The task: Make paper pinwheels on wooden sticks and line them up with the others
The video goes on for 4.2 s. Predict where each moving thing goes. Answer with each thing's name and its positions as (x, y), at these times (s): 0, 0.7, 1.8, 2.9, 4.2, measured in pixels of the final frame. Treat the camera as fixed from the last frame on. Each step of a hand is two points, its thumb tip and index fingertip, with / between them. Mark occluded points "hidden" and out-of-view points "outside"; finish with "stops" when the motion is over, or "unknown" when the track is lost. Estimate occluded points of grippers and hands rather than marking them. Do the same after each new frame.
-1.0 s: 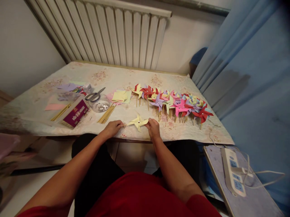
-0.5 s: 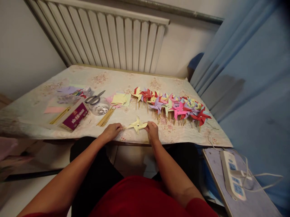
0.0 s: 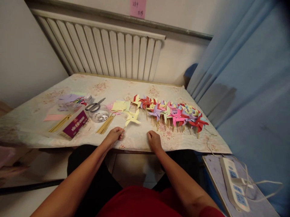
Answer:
pale yellow paper pinwheel on a wooden stick: (132, 118) (136, 108) (138, 101) stops
left hand: (124, 131)/(123, 132) (131, 122)/(131, 124) (136, 115)/(137, 115) (137, 113)/(138, 113) (135, 114)/(136, 115)

